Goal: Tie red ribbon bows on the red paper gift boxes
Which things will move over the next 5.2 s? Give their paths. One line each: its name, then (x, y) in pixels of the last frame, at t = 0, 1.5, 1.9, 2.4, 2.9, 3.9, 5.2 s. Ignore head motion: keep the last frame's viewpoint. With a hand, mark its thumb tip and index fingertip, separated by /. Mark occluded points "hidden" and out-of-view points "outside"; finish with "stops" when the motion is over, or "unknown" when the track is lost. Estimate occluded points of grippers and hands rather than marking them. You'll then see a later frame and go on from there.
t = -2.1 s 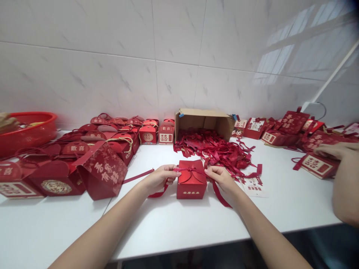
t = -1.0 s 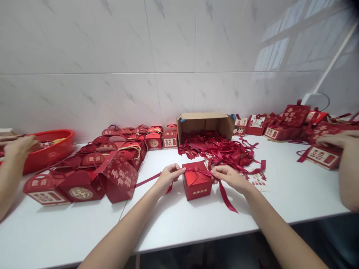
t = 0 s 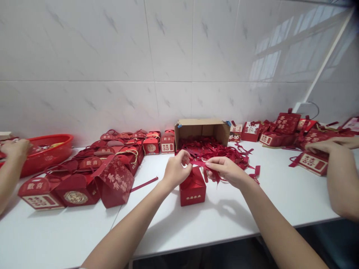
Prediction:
small red cube gift box: (193, 189) (192, 190) (190, 192) (191, 193) (190, 198) (190, 201) (184, 205)
red satin ribbon: (197, 164) (188, 174) (185, 171) (186, 172) (190, 174) (190, 179) (188, 183)
left hand: (189, 164)/(191, 160) (180, 176)/(178, 179) (186, 174)/(184, 174) (178, 160)/(176, 164) (187, 175)/(188, 176) (184, 179)/(188, 180) (182, 184)/(186, 185)
right hand: (206, 164)/(208, 171) (194, 169)/(192, 173) (190, 176)/(185, 177) (189, 172)/(193, 182) (190, 176)/(194, 178) (191, 180)/(192, 186) (195, 185)/(188, 176)

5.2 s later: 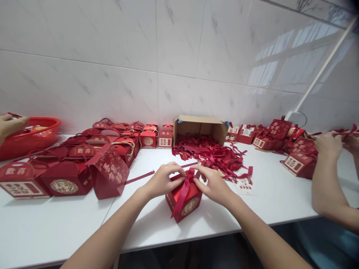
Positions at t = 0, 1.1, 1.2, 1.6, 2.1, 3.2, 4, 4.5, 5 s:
red satin ribbon: (188, 178) (185, 184) (184, 184) (185, 182) (185, 186) (191, 184) (192, 183) stops
left hand: (183, 178)/(186, 179) (179, 173)/(182, 176) (180, 173)/(183, 177) (185, 175)/(185, 181) (185, 174)/(183, 180) (191, 186)/(190, 181) (192, 180)/(190, 181) (193, 184)/(181, 183) (193, 180)/(179, 183)
right hand: (196, 180)/(189, 171) (195, 188)/(181, 190) (195, 187)/(180, 191) (193, 187)/(181, 190) (195, 187)/(183, 192) (198, 185)/(197, 184) (195, 180)/(201, 183) stops

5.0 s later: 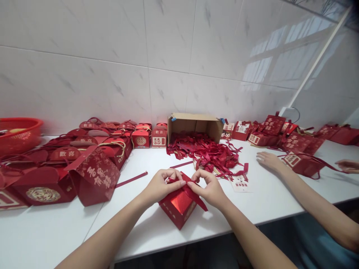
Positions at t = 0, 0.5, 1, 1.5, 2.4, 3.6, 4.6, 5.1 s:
small red cube gift box: (179, 205) (179, 205) (180, 204) (180, 203) (180, 204) (200, 201) (263, 159) (263, 159)
red satin ribbon: (187, 186) (188, 187) (190, 187) (189, 187) (189, 191) (201, 185) (263, 149) (263, 149)
tapered red gift box with gold characters: (95, 178) (95, 178) (95, 178) (95, 178) (95, 178) (95, 178) (87, 178) (134, 174)
left hand: (186, 182)/(171, 186) (187, 186)/(174, 189) (187, 187)/(173, 189) (186, 184)/(182, 186) (185, 189)/(181, 190) (167, 158)/(173, 159) (96, 167)/(61, 152) unknown
right hand: (190, 183)/(195, 184) (192, 181)/(196, 183) (195, 181)/(199, 183) (189, 181)/(199, 184) (191, 186)/(202, 190) (206, 209)/(209, 174) (231, 176)/(233, 174) (235, 171)/(240, 165)

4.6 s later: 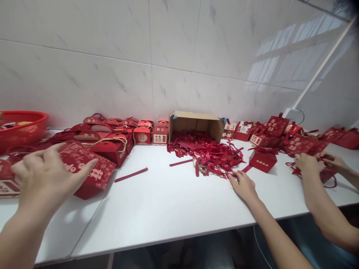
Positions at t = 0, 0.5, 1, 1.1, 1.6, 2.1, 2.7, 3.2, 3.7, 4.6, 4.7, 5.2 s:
tapered red gift box with gold characters: (89, 170) (132, 169) (179, 167) (178, 167) (172, 176) (173, 173) (174, 170) (173, 170) (173, 170) (163, 150) stops
red handle strap with flower end: (197, 167) (197, 167) (197, 167) (197, 167) (197, 167) (197, 167) (197, 167) (197, 170) (197, 169) (182, 177) (181, 181) (174, 184)
right hand: (230, 175)/(232, 173) (233, 171)/(239, 165) unknown

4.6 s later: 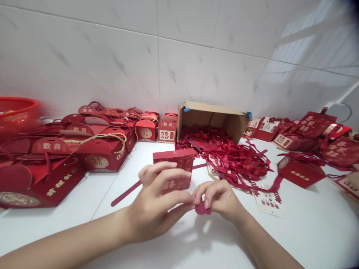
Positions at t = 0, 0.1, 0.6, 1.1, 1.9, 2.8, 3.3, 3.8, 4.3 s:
tapered red gift box with gold characters: (174, 167) (174, 167) (174, 167) (174, 167) (178, 181) (190, 197) (203, 196) (206, 183) (211, 184)
red handle strap with flower end: (203, 208) (201, 213) (190, 217) (204, 245) (198, 191) (199, 195) (195, 204) (191, 178) (186, 172)
left hand: (185, 197)/(190, 200) (189, 206)/(196, 207) (183, 206)/(197, 209) (192, 227)/(200, 230) (168, 168)/(174, 167) (181, 212)/(191, 210) (185, 216)/(193, 221) (181, 185)/(181, 183) (171, 173)/(172, 173)
right hand: (201, 210)/(206, 209) (198, 216)/(204, 215) (194, 219)/(200, 207) (202, 242)/(204, 232) (204, 190)/(207, 189) (199, 192)/(201, 194) (201, 194)/(213, 174) (218, 174)/(228, 175) (217, 178)/(227, 180)

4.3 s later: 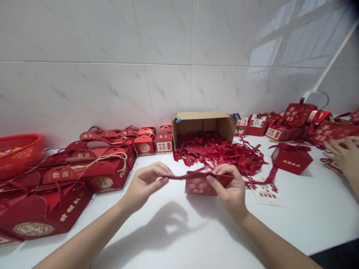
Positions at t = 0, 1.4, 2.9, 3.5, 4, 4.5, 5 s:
tapered red gift box with gold characters: (205, 184) (195, 188) (197, 189) (192, 182) (250, 139) (268, 138) (268, 138)
red handle strap with flower end: (182, 177) (182, 207) (186, 209) hidden hidden hidden hidden
left hand: (169, 180)/(170, 180) (186, 204)/(194, 201) (181, 203)/(187, 181) (184, 189)/(183, 172) (180, 185)/(178, 171) (180, 189)/(183, 178) (182, 192)/(187, 186)
right hand: (209, 178)/(218, 178) (199, 203)/(203, 205) (198, 197)/(204, 200) (198, 185)/(198, 170) (249, 139)/(254, 140) (236, 157)/(236, 155) (230, 159)/(228, 163)

